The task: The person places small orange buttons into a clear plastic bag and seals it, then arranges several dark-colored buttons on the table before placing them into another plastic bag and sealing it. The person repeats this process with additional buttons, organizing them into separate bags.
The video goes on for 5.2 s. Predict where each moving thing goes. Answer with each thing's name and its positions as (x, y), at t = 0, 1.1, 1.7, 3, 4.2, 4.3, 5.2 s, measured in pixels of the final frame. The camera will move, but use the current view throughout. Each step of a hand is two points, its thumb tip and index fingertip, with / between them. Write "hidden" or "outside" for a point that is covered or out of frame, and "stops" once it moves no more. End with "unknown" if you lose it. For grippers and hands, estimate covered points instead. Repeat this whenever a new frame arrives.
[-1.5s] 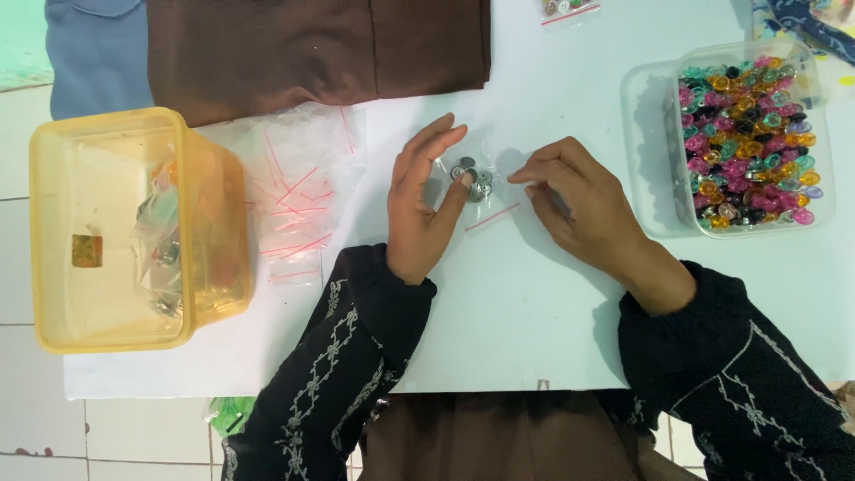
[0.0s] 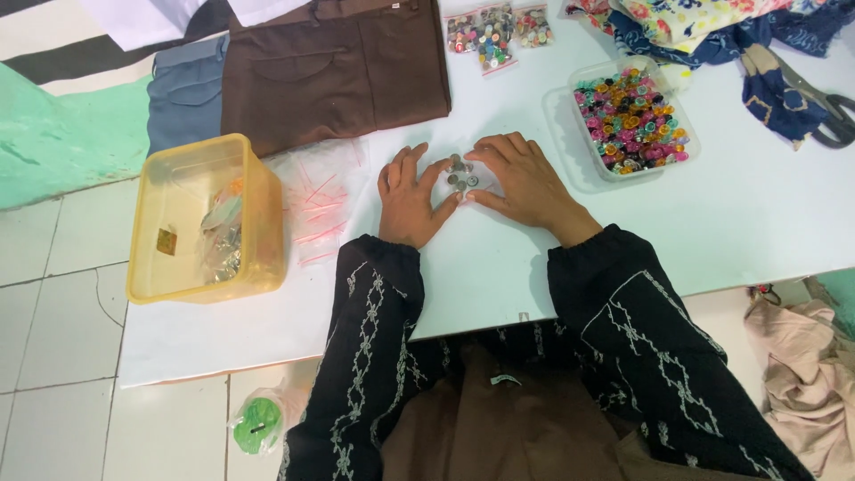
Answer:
small clear zip bag of dark buttons: (462, 176) (465, 175) (461, 168) (442, 184) (450, 160) stops
left hand: (459, 195)/(448, 167) (458, 194)/(452, 171) (456, 181)/(454, 162) (432, 164)/(426, 161) (450, 173)/(445, 140) (449, 173)/(445, 140) (454, 182)/(448, 153)
right hand: (469, 193)/(471, 162) (468, 196)/(466, 172) (464, 145)/(455, 131) (451, 198)/(450, 188) (454, 174)/(455, 166) (454, 176)/(454, 167) (461, 153)/(458, 162)

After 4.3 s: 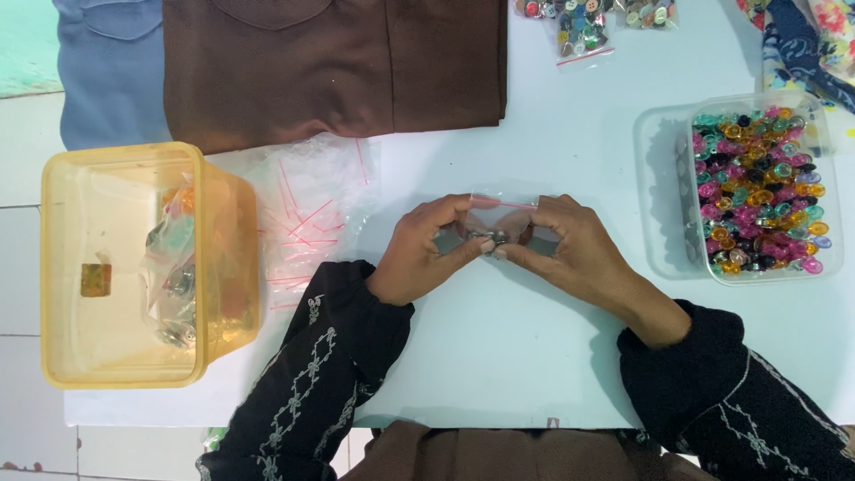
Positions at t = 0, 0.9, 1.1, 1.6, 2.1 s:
small clear zip bag of dark buttons: (496, 228) (492, 233) (487, 243) (501, 292) (411, 392)
left hand: (491, 245)/(493, 199) (497, 259)/(494, 217) (484, 229)/(492, 220) (502, 278)/(501, 268) (401, 415)/(396, 403)
right hand: (497, 251)/(500, 240) (514, 223)/(506, 230) (503, 234)/(498, 236) (525, 271)/(517, 272) (443, 368)/(440, 362)

